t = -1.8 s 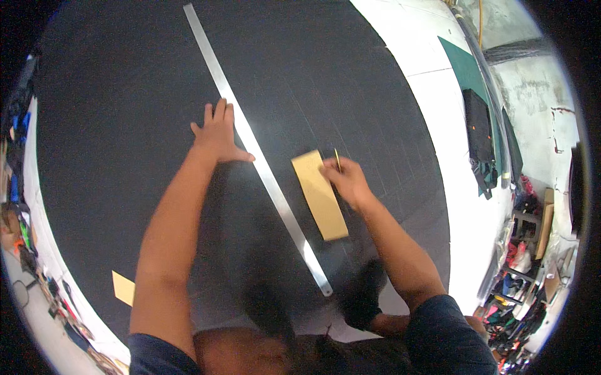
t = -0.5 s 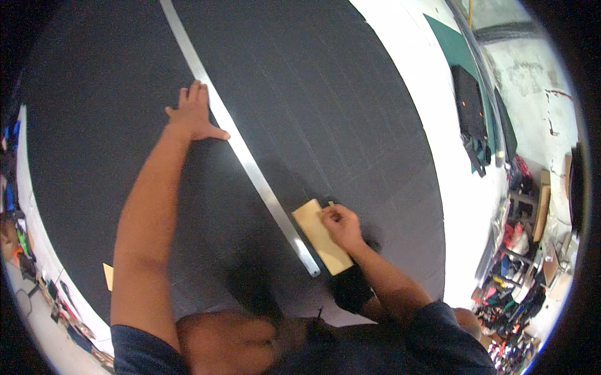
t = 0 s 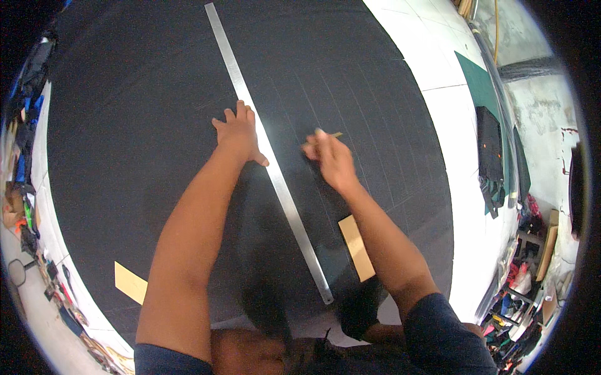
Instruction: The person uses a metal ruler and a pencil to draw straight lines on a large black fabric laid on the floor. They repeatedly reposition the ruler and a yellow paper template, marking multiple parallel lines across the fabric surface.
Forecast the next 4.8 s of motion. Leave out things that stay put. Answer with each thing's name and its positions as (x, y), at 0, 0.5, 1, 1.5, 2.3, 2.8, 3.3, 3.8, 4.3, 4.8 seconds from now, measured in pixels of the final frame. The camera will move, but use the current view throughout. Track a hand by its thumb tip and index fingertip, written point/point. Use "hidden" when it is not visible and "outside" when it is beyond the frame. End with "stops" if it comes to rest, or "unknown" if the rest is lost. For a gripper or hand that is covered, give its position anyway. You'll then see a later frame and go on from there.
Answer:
long metal ruler: (268, 155) (266, 147) (265, 148) (269, 159) (268, 159) (265, 155) (263, 152) (257, 146) (249, 159) (251, 158)
thin yellow pencil: (332, 136) (258, 85) (258, 102) (312, 231) (317, 245) (258, 95) (312, 182) (314, 272) (368, 225) (371, 225)
left hand: (262, 166)/(246, 108) (265, 168)/(247, 109) (264, 167)/(247, 108) (259, 163)/(244, 104) (258, 163)/(243, 105) (261, 168)/(244, 107) (259, 165)/(243, 106) (255, 166)/(241, 105) (247, 172)/(229, 110) (252, 174)/(231, 111)
right hand: (319, 133)/(310, 142) (256, 86)/(257, 83) (259, 105)/(258, 102) (316, 239)/(309, 234) (321, 254)/(313, 249) (253, 103)/(255, 103) (314, 188)/(309, 180) (304, 275)/(309, 269) (368, 223)/(358, 222) (349, 231)/(370, 221)

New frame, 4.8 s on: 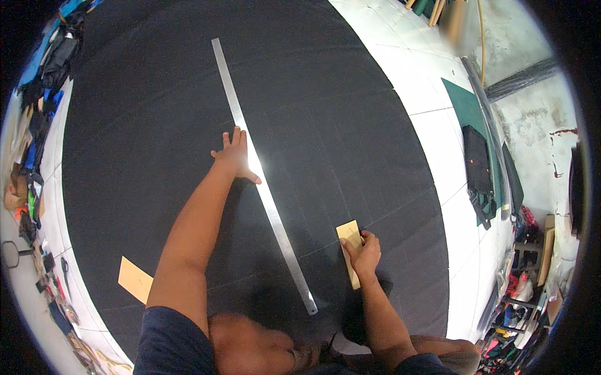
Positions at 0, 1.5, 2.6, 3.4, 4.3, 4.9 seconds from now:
long metal ruler: (257, 172) (255, 167) hidden (256, 182) stops
yellow paper template: (351, 252) (269, 153) (313, 231) (316, 281) (317, 280) (318, 285)
thin yellow pencil: (364, 235) (278, 127) (333, 208) (326, 270) stops
right hand: (344, 241)/(363, 232) (267, 133)/(275, 130) (316, 210)/(318, 207) (318, 269)/(321, 264) (319, 268)/(322, 264) (319, 273)/(322, 269)

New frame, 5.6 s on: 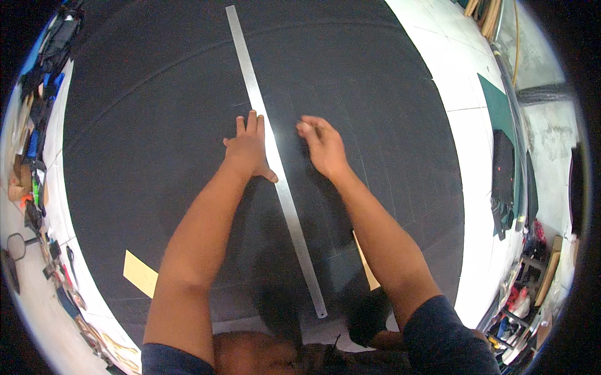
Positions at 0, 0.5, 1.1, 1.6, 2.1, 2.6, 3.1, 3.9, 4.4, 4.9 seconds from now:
long metal ruler: (273, 159) (272, 155) (277, 168) (280, 179) (277, 176) (275, 163) (278, 174) (278, 180) stops
thin yellow pencil: (305, 127) (269, 96) (292, 185) (317, 260) (312, 250) (262, 101) (391, 204) (372, 220) (367, 229) (326, 236)
left hand: (272, 182)/(258, 116) (272, 184)/(260, 118) (272, 180)/(259, 115) (268, 176)/(258, 111) (268, 177)/(257, 112) (268, 183)/(255, 115) (257, 178)/(249, 112) (223, 279)/(220, 265) (249, 308)/(246, 287) (249, 336)/(244, 308)
right hand: (305, 122)/(303, 121) (269, 95)/(268, 94) (294, 187)/(290, 180) (320, 268)/(314, 263) (316, 257)/(311, 252) (262, 103)/(263, 101) (392, 219)/(394, 219) (379, 234)/(376, 230) (373, 235)/(368, 233) (330, 250)/(334, 237)

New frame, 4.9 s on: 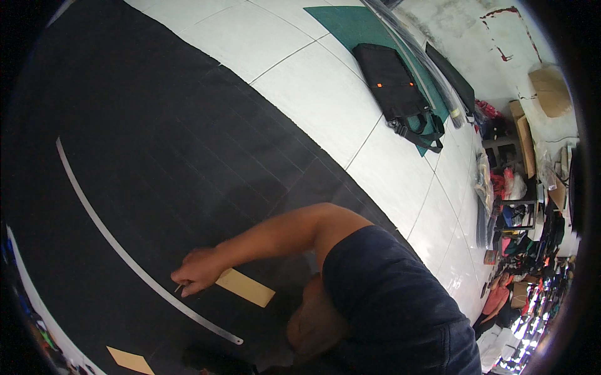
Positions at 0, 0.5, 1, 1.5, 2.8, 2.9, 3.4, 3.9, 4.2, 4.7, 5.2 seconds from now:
long metal ruler: (125, 257) (125, 257) (125, 257) (125, 257) (125, 257) (125, 257) (125, 257) (125, 257) (128, 261) (124, 262) (119, 268)
thin yellow pencil: (178, 287) (181, 280) (192, 268) (205, 277) (299, 295) (301, 291) (308, 286) (314, 290) (251, 290) (223, 319) (217, 324)
left hand: (209, 374)/(196, 355) outside/(194, 359) (204, 374)/(194, 357) (205, 371)/(198, 357) (196, 360)/(188, 347) (197, 360)/(188, 347) (158, 341)/(149, 330) (124, 279)/(110, 266) (140, 254)/(117, 229) (142, 262)/(120, 237) (139, 268)/(117, 242)
right hand: (186, 297)/(190, 282) (183, 283)/(195, 278) (197, 271)/(194, 261) (214, 283)/(208, 271) (318, 315)/(312, 300) (320, 311)/(313, 298) (326, 302)/(318, 292) (330, 323)/(318, 290) (258, 305)/(250, 284) (226, 329)/(214, 307) (220, 335)/(208, 313)

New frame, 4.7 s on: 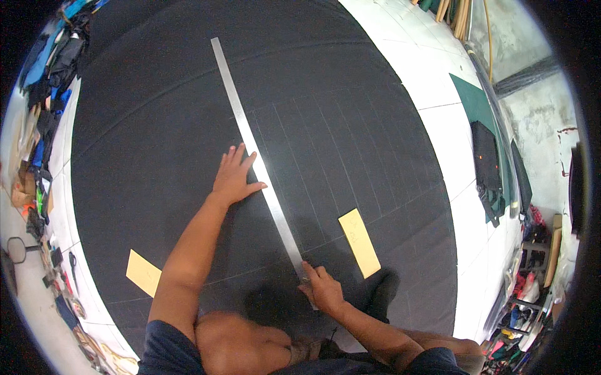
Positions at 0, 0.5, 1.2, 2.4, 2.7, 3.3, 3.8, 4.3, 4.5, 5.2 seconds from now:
long metal ruler: (262, 173) (250, 176) (251, 181) (251, 179) (252, 183) (255, 188) (251, 190) (251, 189) (250, 189) (246, 177)
yellow paper template: (360, 244) (360, 244) (360, 244) (356, 236) (352, 245) (316, 272) (307, 285) (306, 285) (306, 284) (301, 221)
thin yellow pencil: (307, 278) (298, 282) (296, 282) (367, 221) (365, 224) (334, 244) (314, 262) (313, 263) (312, 262) (318, 191)
left hand: (264, 187)/(253, 152) (254, 191)/(245, 155) (252, 191)/(243, 155) (255, 203)/(240, 157) (252, 204)/(239, 154) (254, 206)/(242, 153) (252, 207)/(239, 153) (252, 206)/(237, 154) (252, 207)/(237, 154) (247, 177)/(237, 157)
right hand: (302, 290)/(307, 264) (292, 294)/(296, 267) (288, 293)/(292, 265) (348, 230)/(369, 217) (345, 232)/(362, 225) (315, 248)/(320, 246) (304, 263)/(311, 256) (303, 265)/(310, 257) (304, 264)/(310, 256) (302, 194)/(305, 190)

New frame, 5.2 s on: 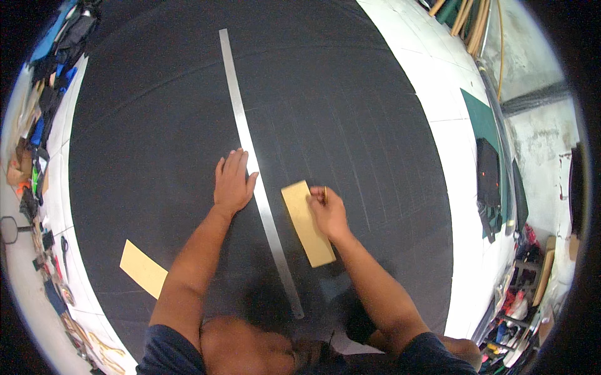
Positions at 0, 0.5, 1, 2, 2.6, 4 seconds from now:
long metal ruler: (254, 174) (254, 168) (253, 166) (254, 168) (258, 190) hidden
yellow paper template: (307, 224) (269, 151) (268, 150) (276, 157) (308, 284) (303, 286)
thin yellow pencil: (325, 194) (281, 116) (281, 117) (291, 120) (319, 266) (314, 268)
left hand: (254, 174)/(245, 153) (255, 178)/(247, 158) (255, 179)/(249, 159) (251, 179)/(246, 159) (257, 190)/(247, 150) unknown
right hand: (309, 197)/(311, 192) (269, 121)/(275, 121) (270, 123)/(276, 122) (276, 129)/(282, 126) (312, 266)/(315, 261) (308, 267)/(309, 261)

